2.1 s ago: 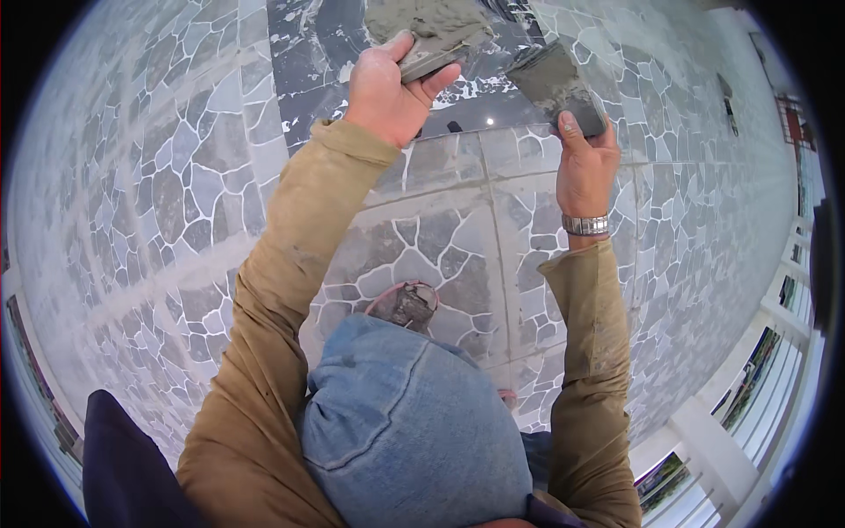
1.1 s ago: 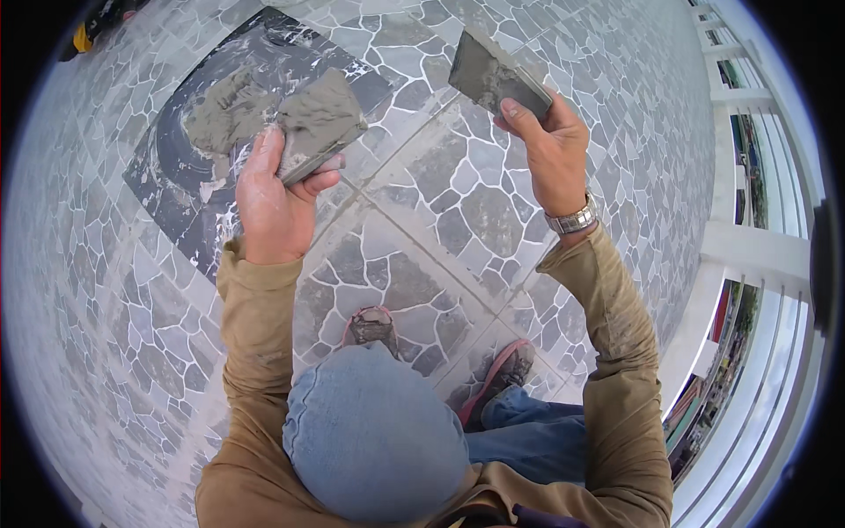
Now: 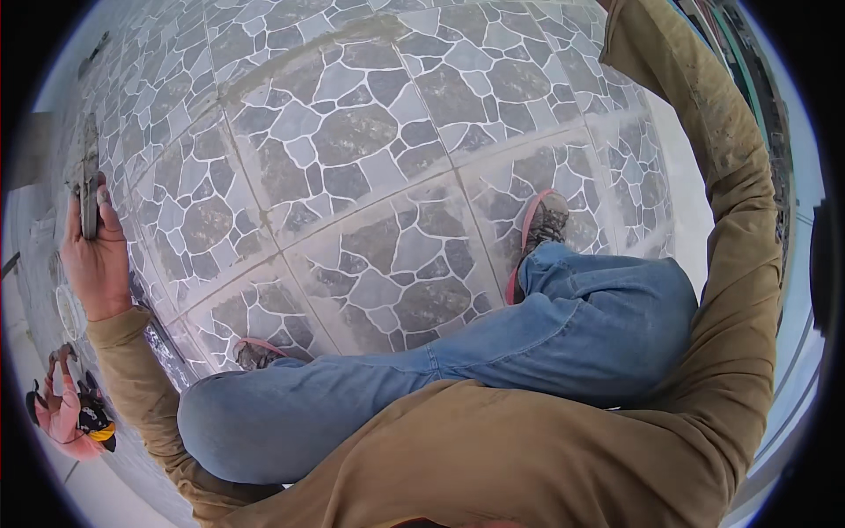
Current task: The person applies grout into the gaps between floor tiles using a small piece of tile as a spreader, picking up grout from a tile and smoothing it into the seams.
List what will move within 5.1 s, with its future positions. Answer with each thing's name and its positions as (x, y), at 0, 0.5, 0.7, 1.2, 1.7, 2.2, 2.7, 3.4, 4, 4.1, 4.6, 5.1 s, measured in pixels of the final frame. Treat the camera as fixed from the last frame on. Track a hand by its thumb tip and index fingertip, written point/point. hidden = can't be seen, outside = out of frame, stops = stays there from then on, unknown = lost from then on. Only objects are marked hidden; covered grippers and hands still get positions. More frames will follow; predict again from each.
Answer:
square scraper heaped with gray grout: (90, 178) outside outside outside (459, 10) (557, 53) (553, 62) (533, 47) (468, 82) (465, 89) stops
dark rectangular grout spreader: (276, 72) outside (610, 6) (603, 10) (598, 13) (593, 16) (559, 26) (593, 32) (596, 13) (588, 3) (577, 19) (580, 11)
left hand: (80, 217)/(87, 184) outside outside outside outside (546, 32)/(538, 31) (542, 31)/(531, 27) (518, 10)/(521, 17) (446, 58)/(454, 67) (439, 67)/(448, 76) stops

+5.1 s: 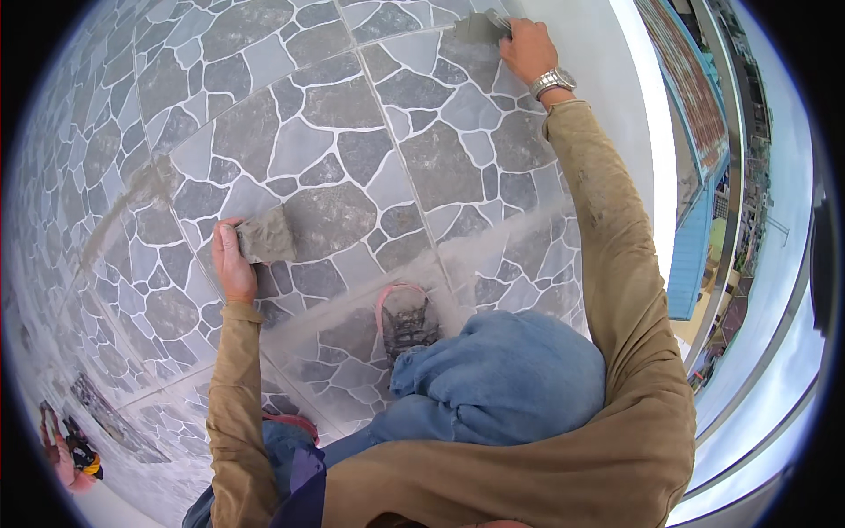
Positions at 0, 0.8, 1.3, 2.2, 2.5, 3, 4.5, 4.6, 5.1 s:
dark rectangular grout spreader: (499, 25) (518, 12) outside outside (520, 21) (498, 7) (451, 17) (457, 42) (472, 22)
right hand: (506, 41)/(507, 27) (517, 22)/(527, 20) (459, 11)/(468, 3) outside (512, 31)/(523, 29) (500, 16)/(514, 11) (467, 39)/(449, 11) (473, 59)/(453, 32) (471, 30)/(480, 25)

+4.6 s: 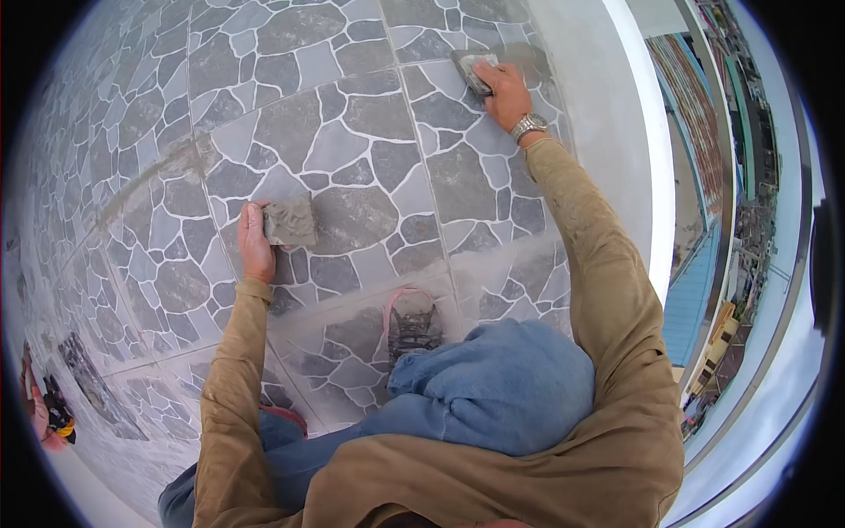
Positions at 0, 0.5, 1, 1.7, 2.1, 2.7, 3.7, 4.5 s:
square scraper heaped with gray grout: (289, 222) (288, 217) (282, 220) (287, 212) (282, 217) (284, 209) (276, 192) (277, 204)
dark rectangular grout spreader: (475, 71) (490, 54) (435, 81) (455, 29) (425, 88) (394, 52) (418, 57) (372, 57)
left hand: (247, 207)/(266, 206) (248, 207)/(268, 205) (246, 207)/(266, 204) (247, 203)/(267, 200) (243, 207)/(263, 203) (249, 200)/(271, 194) (240, 180)/(263, 179) (241, 193)/(263, 188)
right hand: (488, 88)/(473, 62) (488, 61)/(497, 57) (461, 96)/(445, 74) (451, 30)/(454, 30) (448, 99)/(433, 78) (402, 38)/(411, 35) (435, 68)/(413, 57) (377, 63)/(393, 53)

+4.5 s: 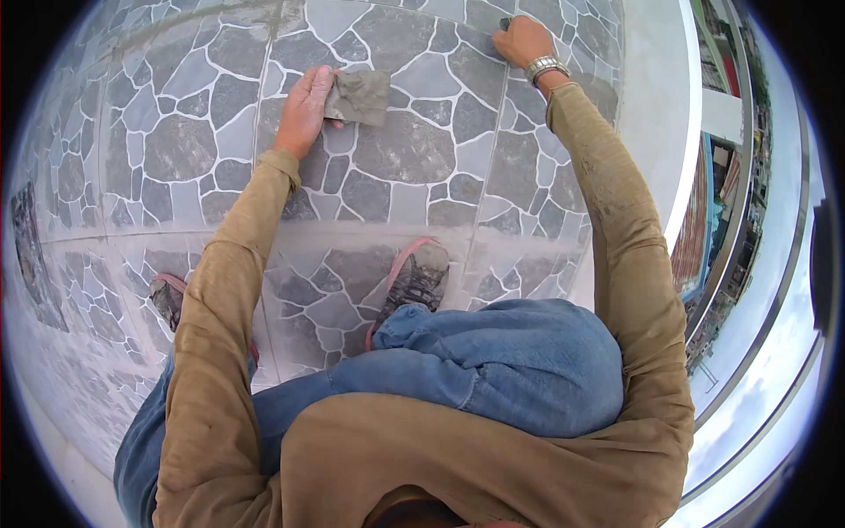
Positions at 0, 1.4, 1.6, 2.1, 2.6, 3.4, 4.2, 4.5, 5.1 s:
square scraper heaped with gray grout: (355, 98) (360, 93) (358, 90) (332, 97) (321, 114) (313, 78) (294, 104) (276, 112) (253, 137)
dark rectangular grout spreader: (504, 28) outside (468, 54) (531, 45) outside (385, 58) (439, 22) (449, 3) (506, 5)
left hand: (328, 66)/(348, 76) (329, 63)/(348, 74) (325, 63)/(349, 73) (288, 88)/(311, 93) (276, 110)/(299, 109) (269, 58)/(294, 59) (254, 95)/(279, 96) (231, 111)/(256, 109) (209, 144)/(231, 136)
right hand: (507, 35)/(521, 36) (487, 11)/outside (484, 69)/(476, 47) (522, 34)/(531, 42) outside (435, 65)/(386, 59) (458, 24)/outside (452, 19)/outside (489, 1)/(503, 5)

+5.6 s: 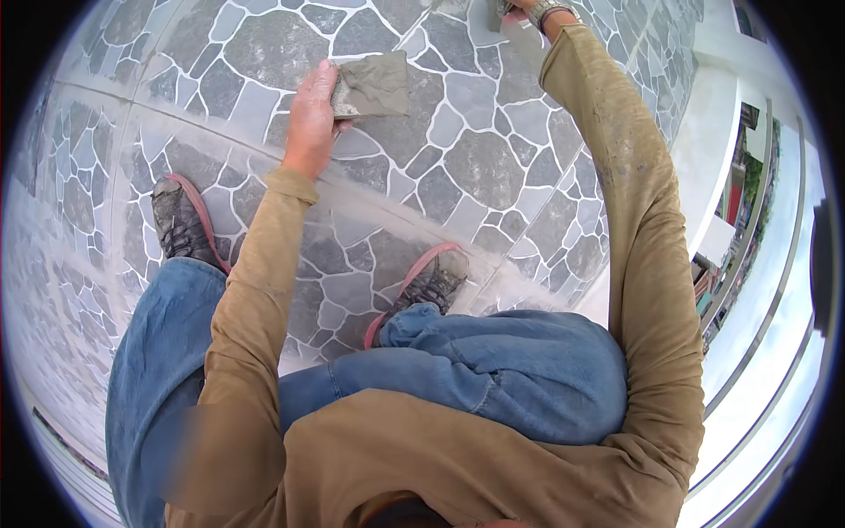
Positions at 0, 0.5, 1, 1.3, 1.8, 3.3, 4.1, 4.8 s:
square scraper heaped with gray grout: (370, 86) (338, 89) (354, 83) (356, 90) (346, 81) (410, 102) stops
dark rectangular grout spreader: (499, 11) (436, 24) (464, 7) outside (552, 63) (625, 120) (601, 119) (610, 106)
left hand: (315, 67)/(339, 74) (294, 70)/(318, 75) (310, 63)/(337, 70) (315, 68)/(341, 74) (303, 58)/(329, 67) (375, 74)/(398, 78) (364, 74)/(386, 79) (370, 72)/(394, 78)
right hand: outside (443, 36)/(452, 23) (477, 23)/(466, 10) outside (565, 68)/(541, 53) (627, 134)/(626, 109) (617, 142)/(603, 112) (618, 125)/(609, 98)

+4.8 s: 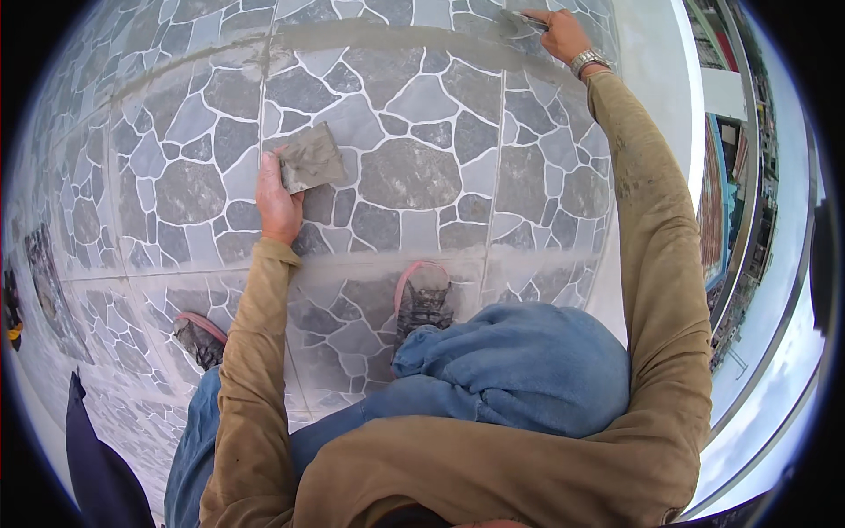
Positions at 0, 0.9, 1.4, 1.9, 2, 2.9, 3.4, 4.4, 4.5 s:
square scraper heaped with gray grout: (309, 160) (305, 159) (304, 157) (316, 150) (290, 170) (340, 147) (397, 123) (336, 111) (334, 113)
dark rectangular grout spreader: (526, 22) (530, 34) (508, 73) (556, 60) (494, 38) (513, 70) (463, 125) (488, 93) (497, 91)
left hand: (263, 156)/(289, 144) (257, 159)/(282, 146) (261, 154)/(285, 144) (267, 146)/(295, 139) (259, 157)/(286, 148) (297, 141)/(321, 136) (344, 114)/(378, 115) (264, 105)/(311, 89) (267, 106)/(309, 92)
right hand: (547, 37)/(520, 15) (546, 45)/(519, 21) (532, 92)/(506, 61) (548, 64)/(556, 62) (506, 48)/(513, 47) (527, 83)/(520, 68) (483, 150)/(456, 109) (528, 104)/(509, 62) (535, 96)/(507, 60)

